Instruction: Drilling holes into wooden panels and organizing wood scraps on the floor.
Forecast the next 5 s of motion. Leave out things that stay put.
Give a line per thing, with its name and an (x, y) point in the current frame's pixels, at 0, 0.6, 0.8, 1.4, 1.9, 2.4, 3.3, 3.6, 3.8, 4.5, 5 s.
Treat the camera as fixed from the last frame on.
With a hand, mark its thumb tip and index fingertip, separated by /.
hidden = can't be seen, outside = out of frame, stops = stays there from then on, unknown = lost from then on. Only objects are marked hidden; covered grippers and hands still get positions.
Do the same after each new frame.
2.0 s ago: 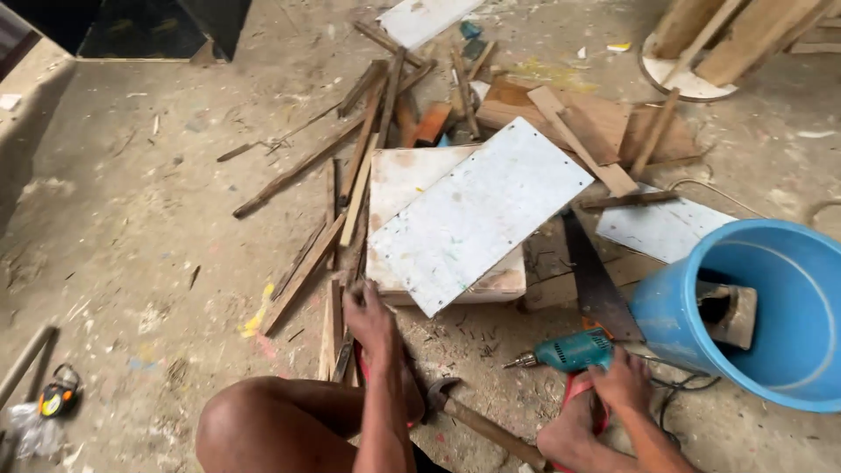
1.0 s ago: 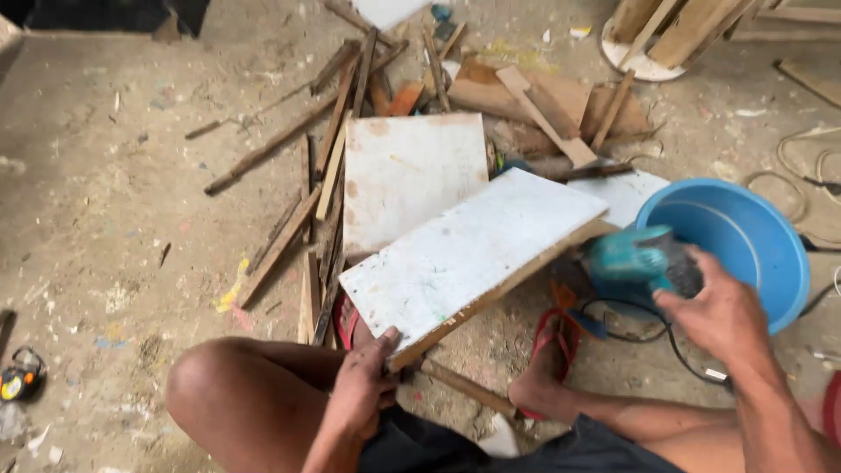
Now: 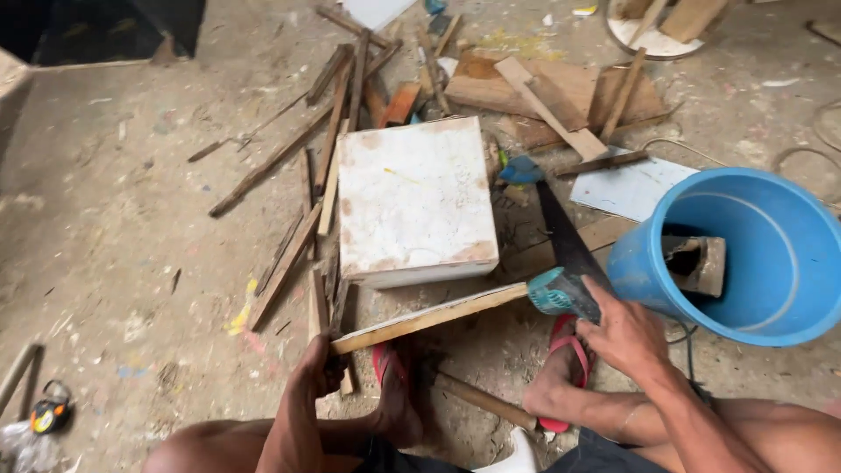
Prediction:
teal corded electric drill: (560, 293) (551, 283) (552, 284) (635, 294) (608, 359) (599, 372) (612, 331) (575, 316) (567, 314) (565, 320) (569, 329)
white rectangular panel with wooden frame: (434, 315) (421, 300) (416, 303) (416, 303) (416, 303) (416, 303) (416, 303) (416, 309) stops
left hand: (332, 328)/(332, 353) (319, 304)/(329, 326) (349, 351)/(346, 357) (489, 322)/(495, 315) (479, 295)/(487, 285) (488, 292)/(493, 283) (511, 290)/(515, 284) (513, 300)/(517, 300) (510, 298)/(513, 301) (511, 298)/(516, 296) (516, 301)/(518, 291)
right hand: (582, 323)/(590, 277) (569, 318)/(574, 275) (571, 323)/(575, 280) (651, 355)/(676, 302) (650, 425)/(630, 381) (641, 437)/(628, 380) (645, 392)/(648, 311) (613, 360)/(608, 286) (597, 358)/(594, 286) (595, 363)/(589, 289) (607, 382)/(598, 300)

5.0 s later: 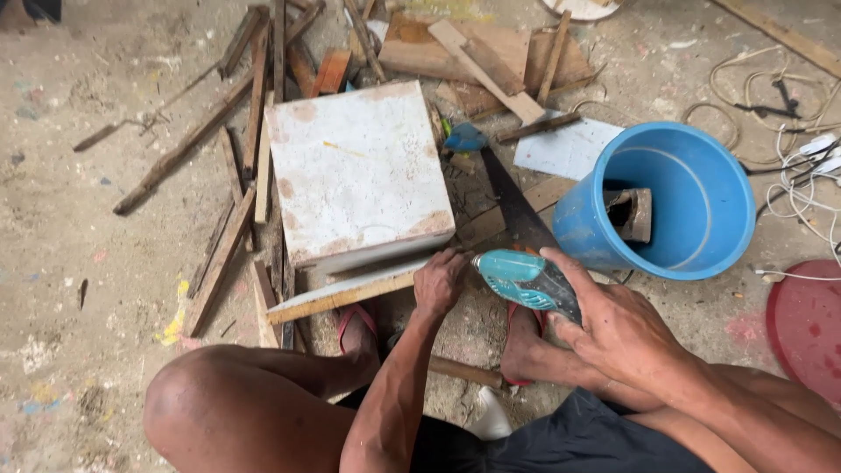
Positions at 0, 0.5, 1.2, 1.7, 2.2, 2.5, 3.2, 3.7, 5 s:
teal corded electric drill: (526, 281) (522, 274) (517, 268) (514, 276) (518, 271) (515, 269) (513, 269) (503, 271) (541, 253)
left hand: (469, 263)/(471, 253) (465, 261)/(468, 256) (471, 270)/(468, 249) (467, 265)/(461, 262) (476, 276)/(466, 262) (480, 278)/(464, 265) (478, 277)/(465, 266) (468, 271)/(464, 262) (448, 285)/(445, 269)
right hand: (565, 326)/(551, 249) (566, 317)/(550, 240) (562, 309)/(543, 235) (563, 312)/(536, 239) (568, 311)/(542, 240) (566, 303)/(539, 234) (562, 303)/(533, 236) (557, 300)/(517, 240) (554, 278)/(561, 246)

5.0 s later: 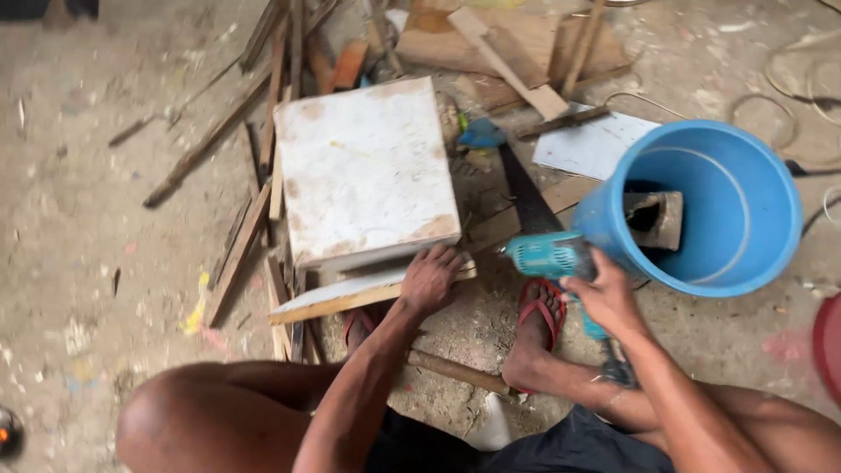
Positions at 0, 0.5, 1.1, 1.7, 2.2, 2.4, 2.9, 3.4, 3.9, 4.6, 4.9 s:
teal corded electric drill: (555, 258) (552, 273) (553, 279) (553, 279) (553, 279) (553, 279) (553, 279) (545, 278) (661, 256) (579, 267) (571, 261)
white rectangular panel with wooden frame: (372, 290) (412, 262) (391, 271) (435, 274) (408, 271) (396, 269) (385, 272) stops
left hand: (460, 284)/(458, 267) (370, 300)/(373, 267) (298, 240)/(301, 198) (250, 259)/(242, 241) (334, 264)/(339, 253) (375, 262)/(378, 255) (445, 263)/(451, 254) (458, 263)/(464, 253) (482, 252)/(482, 253) (474, 249)/(479, 247) (473, 251)/(481, 247)
right hand: (568, 284)/(578, 251) (568, 288)/(577, 283) (476, 326)/(465, 252) (449, 286)/(427, 263) (399, 284)/(376, 275) (401, 280)/(382, 273) (501, 282)/(495, 266) (547, 293)/(554, 290) (662, 335)/(655, 272) (614, 327)/(607, 244) (608, 322)/(598, 241)

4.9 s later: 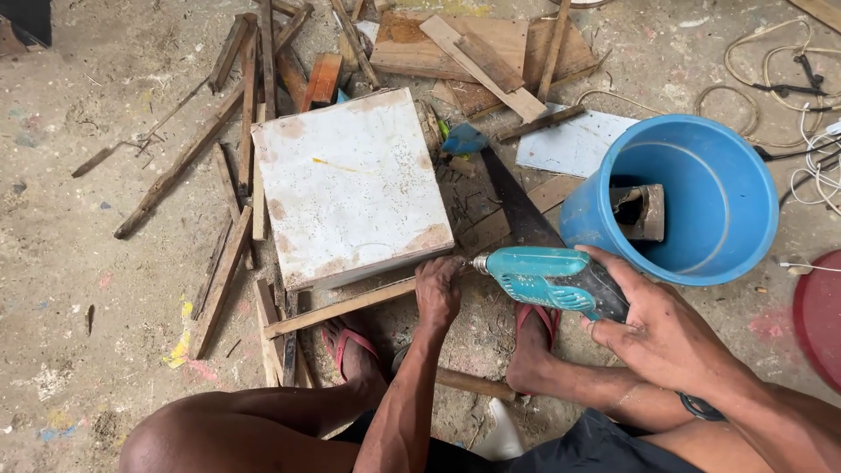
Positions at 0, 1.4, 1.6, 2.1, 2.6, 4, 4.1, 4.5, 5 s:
teal corded electric drill: (552, 280) (508, 289) (507, 285) (508, 279) (509, 278) (499, 273) (496, 271) (493, 268) (496, 262)
right hand: (596, 333)/(577, 252) (564, 325)/(528, 255) (556, 320)/(526, 251) (552, 312)/(528, 246) (551, 310)/(525, 247) (551, 299)/(513, 247) (551, 296)/(514, 247) (543, 293)/(509, 245) (545, 285)/(513, 237)

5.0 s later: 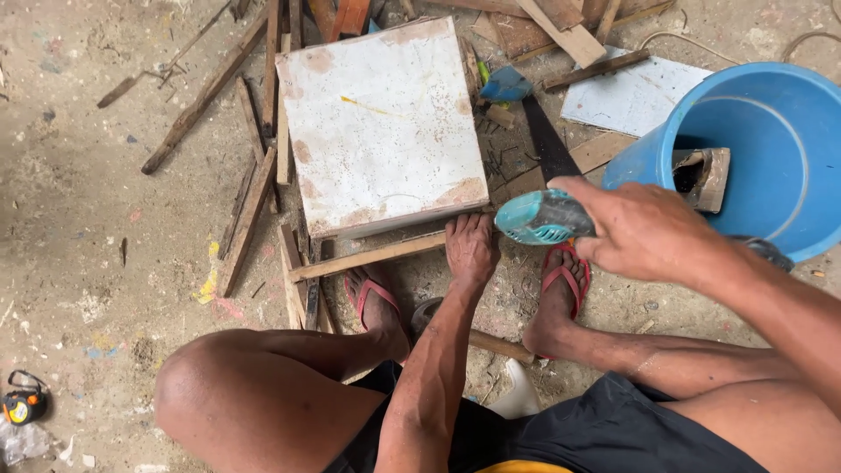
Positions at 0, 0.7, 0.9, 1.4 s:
teal corded electric drill: (541, 218) (567, 216) (561, 210) (568, 206)
right hand: (591, 248)/(560, 191) (610, 253)/(593, 188) (607, 247)/(585, 187) (607, 240)/(587, 195)

